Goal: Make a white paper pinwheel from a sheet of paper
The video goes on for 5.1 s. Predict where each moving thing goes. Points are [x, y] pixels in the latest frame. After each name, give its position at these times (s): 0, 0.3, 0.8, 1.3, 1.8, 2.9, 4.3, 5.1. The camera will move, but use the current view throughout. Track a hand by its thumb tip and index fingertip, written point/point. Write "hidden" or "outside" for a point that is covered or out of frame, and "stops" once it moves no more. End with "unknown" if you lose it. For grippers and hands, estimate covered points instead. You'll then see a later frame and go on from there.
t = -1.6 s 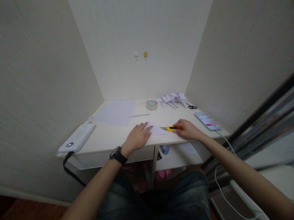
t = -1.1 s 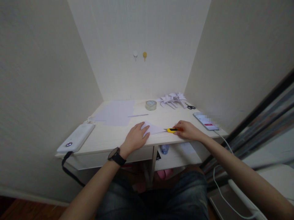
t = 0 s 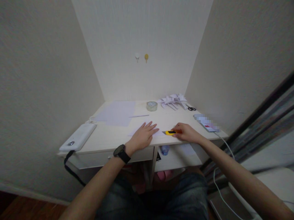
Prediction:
left hand: [152, 135]/[158, 129] [157, 137]/[161, 130] [158, 139]/[161, 131] [158, 138]/[161, 130] [152, 132]/[151, 125] [152, 132]/[151, 125] unknown
right hand: [174, 135]/[170, 131] [173, 136]/[169, 132] [167, 136]/[165, 130] [162, 132]/[164, 132] [162, 133]/[164, 133] [163, 133]/[163, 134] [170, 136]/[164, 134] [169, 134]/[163, 133]

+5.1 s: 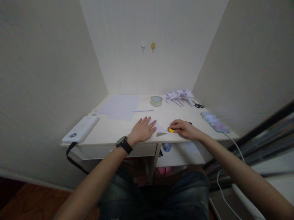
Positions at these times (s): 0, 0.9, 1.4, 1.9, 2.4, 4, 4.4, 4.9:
yellow utility knife: [174, 130] [187, 126] [185, 125] [185, 124] [185, 121] [170, 126] [172, 128] [173, 127]
folded white paper triangle: [152, 128] [152, 127] [152, 128] [156, 133] [148, 114] [153, 125] stops
left hand: [155, 128]/[155, 121] [153, 133]/[152, 125] [146, 133]/[145, 134] [150, 145]/[151, 140] [144, 113]/[145, 114] [158, 125]/[158, 119] [158, 126]/[156, 118] [161, 125]/[154, 117]
right hand: [173, 131]/[167, 130] [186, 129]/[181, 126] [184, 126]/[180, 124] [184, 126]/[180, 123] [183, 122]/[181, 119] [168, 127]/[165, 125] [170, 129]/[166, 126] [171, 129]/[167, 126]

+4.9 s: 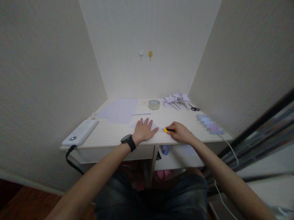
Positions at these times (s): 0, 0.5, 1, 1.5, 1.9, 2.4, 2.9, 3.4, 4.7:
yellow utility knife: [170, 130] [170, 131] [170, 131] [169, 131] [169, 131] [169, 131] [169, 131] [177, 130] [186, 127]
folded white paper triangle: [149, 128] [148, 127] [148, 128] [148, 127] [147, 128] [148, 128] [148, 128] [146, 126] [150, 122]
left hand: [158, 128]/[152, 120] [157, 127]/[152, 121] [157, 128]/[152, 121] [152, 127]/[153, 121] [152, 128]/[152, 122] [153, 129]/[152, 122] [152, 128]/[152, 122] [154, 129]/[149, 119] [143, 114]/[139, 105]
right hand: [168, 132]/[164, 129] [165, 131]/[163, 129] [162, 130]/[165, 131] [161, 130]/[164, 131] [161, 131]/[164, 132] [165, 132]/[162, 130] [167, 133]/[162, 131] [176, 132]/[172, 131] [152, 115]/[150, 112]

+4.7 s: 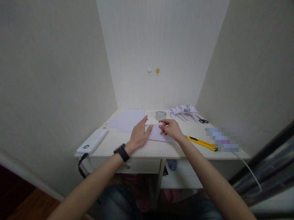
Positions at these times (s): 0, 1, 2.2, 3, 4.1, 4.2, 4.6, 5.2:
yellow utility knife: [196, 140] [196, 140] [196, 140] [196, 140] [194, 139] [193, 139] [186, 141] [182, 143]
folded white paper triangle: [157, 133] [161, 133] [158, 137] [162, 139] stops
left hand: [151, 125]/[147, 116] [149, 133]/[151, 132] [160, 148]/[161, 139] [142, 151]/[145, 142] [162, 150]/[157, 131] [163, 151]/[161, 131] [166, 149]/[164, 134] [164, 147]/[163, 134]
right hand: [159, 126]/[158, 123] [174, 139]/[176, 140] [160, 156]/[158, 141] [173, 158]/[169, 145] [191, 141]/[193, 134] [190, 140]/[192, 135] [185, 141]/[183, 139] [182, 144]/[178, 141]

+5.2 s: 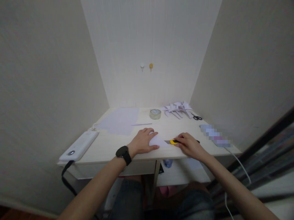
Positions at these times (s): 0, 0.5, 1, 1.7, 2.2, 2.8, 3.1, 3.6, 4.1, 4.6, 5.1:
folded white paper triangle: [155, 141] [154, 140] [150, 140] stops
left hand: [159, 148]/[158, 134] [159, 146]/[156, 135] [164, 151]/[167, 141] [163, 150]/[164, 140] [155, 151]/[159, 141] [154, 152]/[158, 143] [154, 152]/[159, 143] [154, 153]/[156, 142] stops
right hand: [177, 143]/[173, 140] [175, 145]/[171, 142] [174, 146]/[170, 143] [167, 143]/[168, 143] [165, 142]/[169, 145] [165, 144]/[169, 145] [165, 144]/[169, 146] [168, 146]/[168, 145] [172, 146]/[166, 143] stops

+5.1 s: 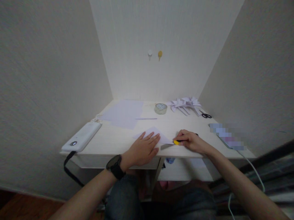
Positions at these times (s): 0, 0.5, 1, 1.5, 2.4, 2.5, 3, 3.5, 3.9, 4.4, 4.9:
yellow utility knife: [180, 142] [188, 142] [191, 137] [190, 136] [178, 138] [179, 138] [175, 137] [175, 136] [178, 139] [181, 141] [179, 142]
folded white paper triangle: [154, 136] [154, 137] [154, 136] [148, 121] [150, 131] [150, 132] [154, 133] [162, 141] [160, 138] [157, 135] [153, 135]
left hand: [158, 150]/[161, 138] [157, 148]/[157, 134] [148, 140]/[148, 143] [144, 123]/[138, 115] [147, 132]/[143, 126] [147, 132]/[143, 126] [152, 134]/[150, 129] [163, 148]/[165, 135] [160, 142]/[161, 134] [158, 140]/[157, 132] [168, 141]/[169, 134]
right hand: [178, 143]/[172, 141] [187, 145]/[181, 143] [190, 140]/[185, 136] [189, 138]/[186, 135] [177, 140]/[175, 136] [178, 140]/[175, 138] [172, 138]/[171, 136] [173, 137]/[171, 137] [178, 141]/[173, 138] [180, 142]/[175, 138] [178, 144]/[174, 139]

